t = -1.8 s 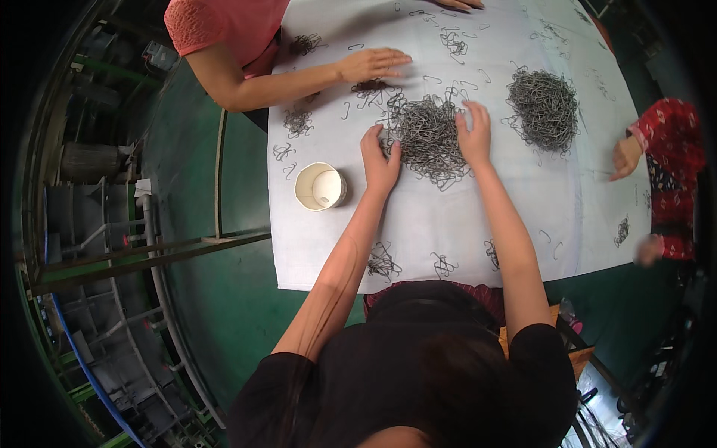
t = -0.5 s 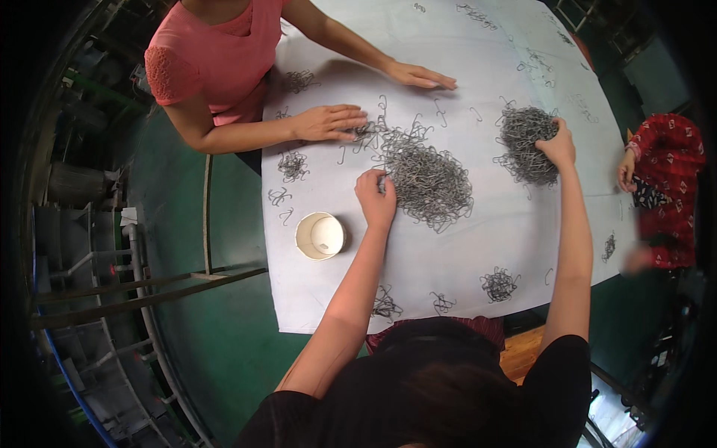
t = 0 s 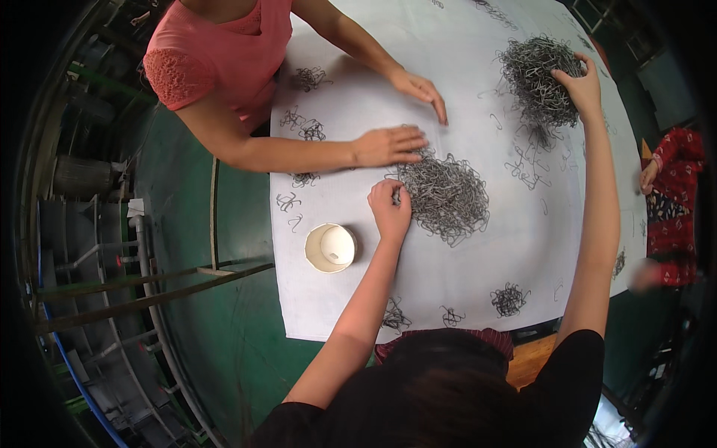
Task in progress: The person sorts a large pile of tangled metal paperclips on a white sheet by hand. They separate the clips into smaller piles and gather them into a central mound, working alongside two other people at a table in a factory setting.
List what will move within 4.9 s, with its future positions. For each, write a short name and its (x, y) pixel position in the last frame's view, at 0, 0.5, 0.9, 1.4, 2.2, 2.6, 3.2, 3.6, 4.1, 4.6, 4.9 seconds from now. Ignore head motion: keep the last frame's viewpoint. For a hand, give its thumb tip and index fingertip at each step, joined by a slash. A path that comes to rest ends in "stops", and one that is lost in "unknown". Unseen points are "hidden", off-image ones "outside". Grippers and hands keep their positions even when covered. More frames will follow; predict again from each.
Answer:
tangled clump of metal clips: (541, 81) (512, 50) (508, 49) (489, 14) (497, 18) (504, 33) (514, 47) (521, 67) (522, 65) (525, 54) (519, 38)
left hand: (402, 190)/(399, 187) (411, 193)/(393, 179) (420, 191)/(392, 172) (419, 188)/(393, 172) (420, 181)/(396, 165) (424, 182)/(402, 168) (422, 185)/(400, 170) (424, 180)/(403, 168) (420, 183)/(398, 171) stops
right hand: (554, 70)/(572, 54) (521, 41)/(540, 36) (506, 25)/(522, 17) (499, 10)/(520, 5) (519, 12)/(539, 19) (524, 21)/(541, 29) (533, 37)/(551, 45) (544, 50)/(559, 57) (549, 55)/(565, 65) (544, 48)/(563, 58) (545, 36)/(561, 44)

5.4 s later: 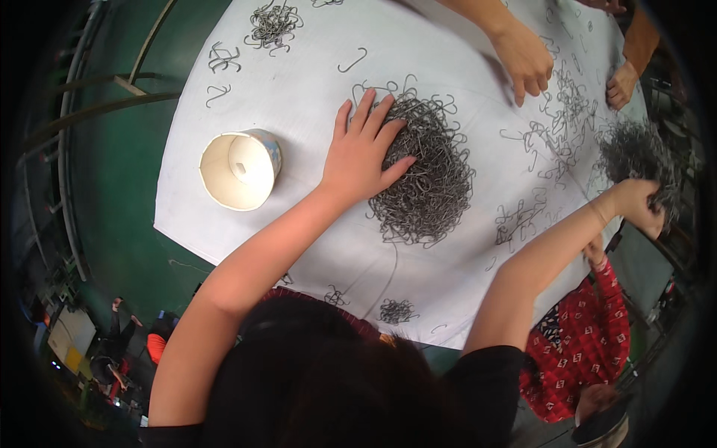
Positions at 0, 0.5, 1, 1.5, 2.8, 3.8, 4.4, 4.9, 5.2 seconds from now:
tangled clump of metal clips: (636, 165) (628, 205) (586, 253) (572, 258) (600, 241) (642, 186) (631, 154) (612, 232) (580, 296)
right hand: (657, 188)/(657, 205) (637, 226)/(632, 246) (593, 272)/(590, 288) (581, 290)/(579, 306) (606, 267)/(599, 283) (647, 201)/(642, 221) (646, 160)/(649, 184) (619, 240)/(614, 260) (586, 309)/(580, 320)

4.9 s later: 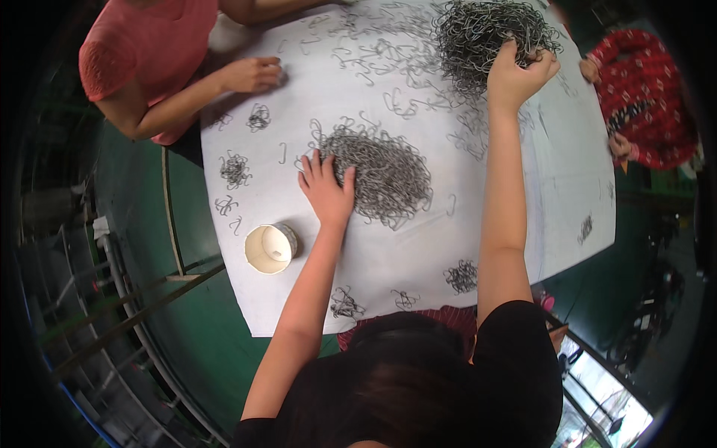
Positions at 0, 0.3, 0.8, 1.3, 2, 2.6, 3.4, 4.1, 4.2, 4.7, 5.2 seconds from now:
tangled clump of metal clips: (493, 43) (558, 106) (575, 168) (556, 175) stops
right hand: (507, 38)/(529, 51) (580, 108)/(592, 123) (600, 183)/(601, 192) (571, 165)/(586, 172) (470, 149)/(467, 145) (518, 169)/(515, 172) (490, 150)/(489, 139) (473, 181)/(466, 187) (480, 188)/(471, 189) (429, 201)/(426, 198) (466, 189)/(465, 188)

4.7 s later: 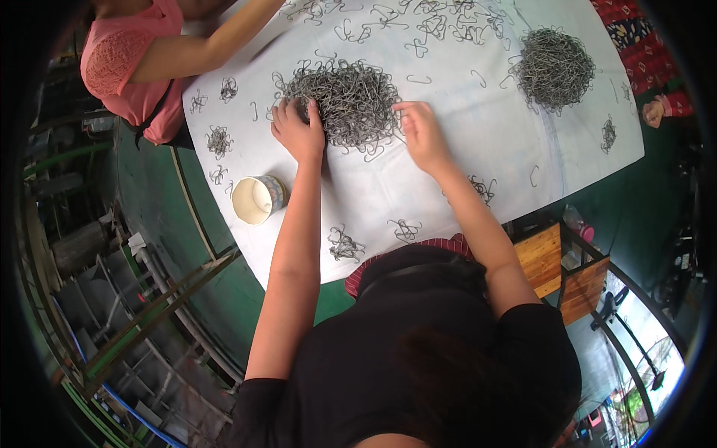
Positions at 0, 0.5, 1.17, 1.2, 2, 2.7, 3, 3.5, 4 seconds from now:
right hand: (404, 117)/(401, 116) (445, 97)/(446, 98) (440, 64)/(432, 63) (445, 61)/(437, 61) (449, 40)/(448, 38) (460, 54)/(453, 50) (435, 61)/(432, 56) (411, 74)/(413, 73) (454, 86)/(454, 90)

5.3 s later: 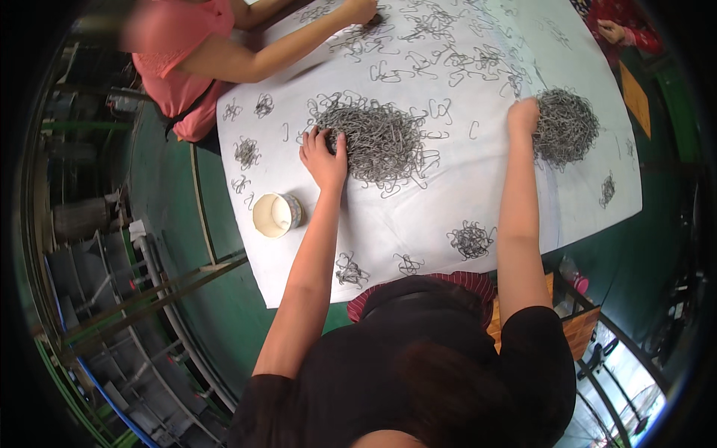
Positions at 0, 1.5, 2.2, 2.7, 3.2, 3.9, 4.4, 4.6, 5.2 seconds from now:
left hand: (338, 137)/(326, 132) outside/(573, 426) (371, 164)/(354, 147) (377, 163)/(357, 146) (376, 162)/(357, 145) (380, 154)/(360, 138) (380, 152)/(356, 133) (385, 158)/(364, 131) (378, 164)/(359, 139)
right hand: (519, 103)/(526, 104) (482, 107)/(480, 100) (492, 84)/(486, 66) (490, 88)/(482, 75) (481, 98)/(475, 85) (463, 103)/(466, 107) (386, 255)/(388, 251) (360, 249)/(361, 246) (473, 220)/(468, 222)

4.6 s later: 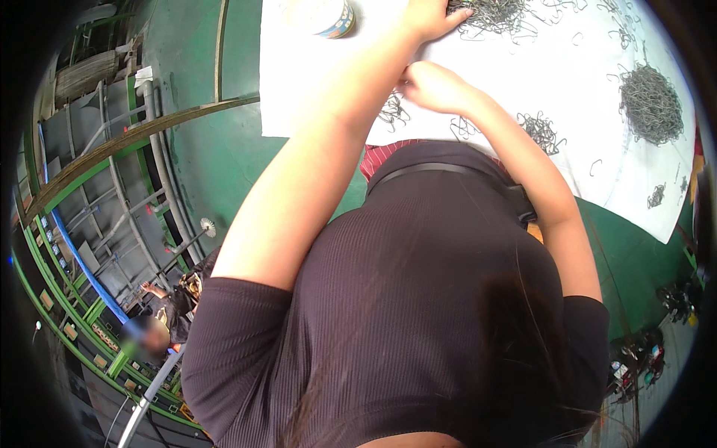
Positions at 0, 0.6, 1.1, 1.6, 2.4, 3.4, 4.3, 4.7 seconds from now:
left hand: (466, 10)/outside (455, 11)/outside (458, 11)/outside (457, 17)/outside stops
right hand: (407, 86)/(407, 86) (544, 116)/(533, 118) (576, 119)/(564, 108) (575, 66)/(573, 58) (616, 34)/(640, 46) (590, 30)/(598, 35) (409, 107)/(418, 106) (549, 31)/(554, 37)

